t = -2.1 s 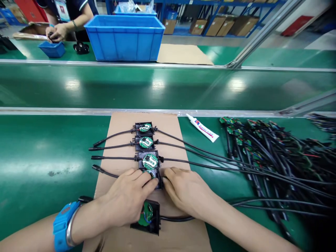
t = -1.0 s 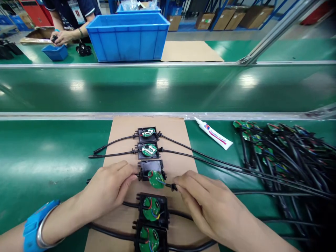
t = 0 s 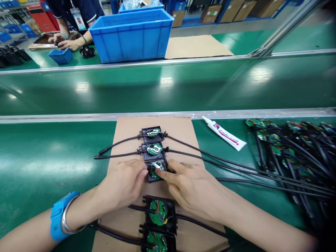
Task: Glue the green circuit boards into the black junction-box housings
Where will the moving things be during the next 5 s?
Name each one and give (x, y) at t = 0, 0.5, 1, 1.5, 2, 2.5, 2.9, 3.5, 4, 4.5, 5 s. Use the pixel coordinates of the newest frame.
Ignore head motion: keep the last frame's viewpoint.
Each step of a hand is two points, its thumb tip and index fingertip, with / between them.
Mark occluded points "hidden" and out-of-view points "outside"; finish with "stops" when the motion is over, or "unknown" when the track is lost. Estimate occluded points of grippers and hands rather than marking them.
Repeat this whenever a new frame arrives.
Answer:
black junction-box housing: (153, 150) (153, 150) (153, 150) (153, 150) (153, 150) (153, 150) (153, 150) (153, 150) (153, 150) (151, 152) (154, 164)
green circuit board with cables: (154, 149) (154, 149) (154, 149) (154, 149) (154, 149) (154, 149) (154, 149) (154, 149) (157, 152) (153, 152) (154, 164)
black junction-box housing: (156, 171) (156, 171) (156, 172) (157, 173) (159, 174) (159, 174) (158, 173) (160, 190) stops
green circuit board with cables: (157, 170) (156, 170) (157, 170) (158, 172) (159, 172) (159, 170) (159, 169) (161, 188) (157, 190) stops
left hand: (143, 170)/(145, 176) (137, 176)/(141, 179) (139, 181)/(151, 169) (148, 187)/(156, 177) (149, 188)/(160, 183) (152, 191)/(167, 177) (149, 189)/(167, 178) (147, 191)/(164, 178) (135, 157)/(136, 158) (140, 153)/(142, 151) (140, 159)/(141, 166)
right hand: (171, 181)/(156, 172) (171, 184)/(155, 170) (172, 186)/(155, 172) (182, 186)/(173, 178) (177, 182)/(179, 189) (176, 177)/(175, 185) (179, 174)/(175, 178) (180, 174)/(175, 177) (180, 160)/(177, 165) (164, 157)/(160, 154) (164, 171)/(159, 168)

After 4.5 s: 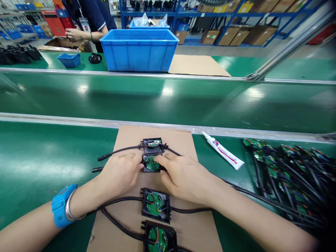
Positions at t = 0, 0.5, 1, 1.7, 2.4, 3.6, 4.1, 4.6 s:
black junction-box housing: (151, 164) (153, 177) (154, 177) (155, 179) (157, 179) (157, 183) (155, 185) (155, 185)
green circuit board with cables: (152, 164) (153, 177) (154, 177) (155, 179) (157, 179) (158, 184) (154, 185) (154, 185)
left hand: (140, 164)/(141, 162) (140, 171)/(140, 178) (138, 178)/(133, 184) (140, 186)/(151, 174) (151, 189)/(156, 189) (150, 195)/(165, 187) (134, 146)/(135, 146) (139, 144)/(139, 146)
right hand: (165, 170)/(159, 167) (163, 186)/(158, 182) (164, 190)/(160, 188) (174, 197)/(163, 182) (174, 181)/(173, 189) (172, 184)/(169, 190) (176, 150)/(170, 147) (166, 144)/(163, 146)

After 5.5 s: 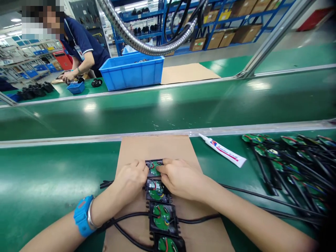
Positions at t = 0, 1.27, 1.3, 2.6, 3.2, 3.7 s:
black housing with wired circuit board: (169, 245) (169, 245) (169, 245) (169, 245) (169, 245) outside
left hand: (141, 173)/(144, 175) (149, 180)/(158, 177) (150, 180)/(158, 177) (151, 178)/(163, 170) outside/(122, 224) outside
right hand: (164, 173)/(163, 177) (171, 176)/(173, 181) (171, 176)/(173, 181) (171, 170)/(166, 173) outside/(197, 248) outside

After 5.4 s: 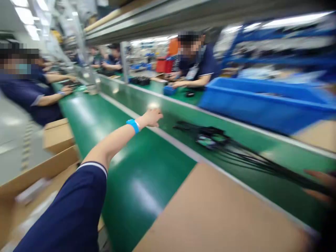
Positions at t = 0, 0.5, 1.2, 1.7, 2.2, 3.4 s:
white plastic wrapping bags: hidden (27, 202) (27, 202) (11, 187) (21, 183) (10, 178)
left hand: (158, 127)/(160, 119) (48, 198)/(50, 193) (53, 189)/(55, 187) (11, 159)/(23, 155) (73, 183)/(75, 178) (29, 169)/(34, 164)

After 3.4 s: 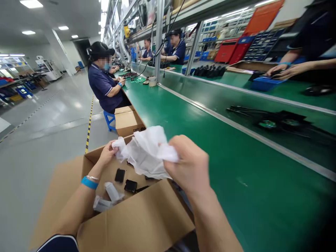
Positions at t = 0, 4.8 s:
left hand: (120, 143)/(120, 140) (145, 148)/(143, 146)

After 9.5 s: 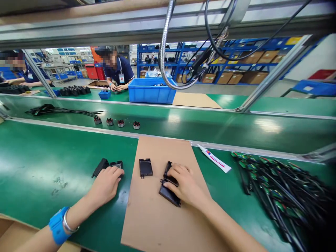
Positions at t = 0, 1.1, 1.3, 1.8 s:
empty black housing: (100, 167) (100, 167) (100, 167) (147, 147)
empty black housing: (116, 167) (151, 159) (152, 163) (162, 169)
empty black housing: (145, 167) (155, 176) (155, 177) (156, 182)
empty black housing: (171, 172) (166, 192) (166, 195) (162, 203)
empty black housing: (170, 194) (173, 211) (166, 210) hidden
left hand: (118, 178)/(123, 177) (145, 166)/(155, 163) (135, 168)/(144, 160) (146, 144)/(146, 140)
right hand: (167, 183)/(168, 179) (174, 201)/(167, 194) (174, 202)/(163, 192) (168, 221)/(162, 200)

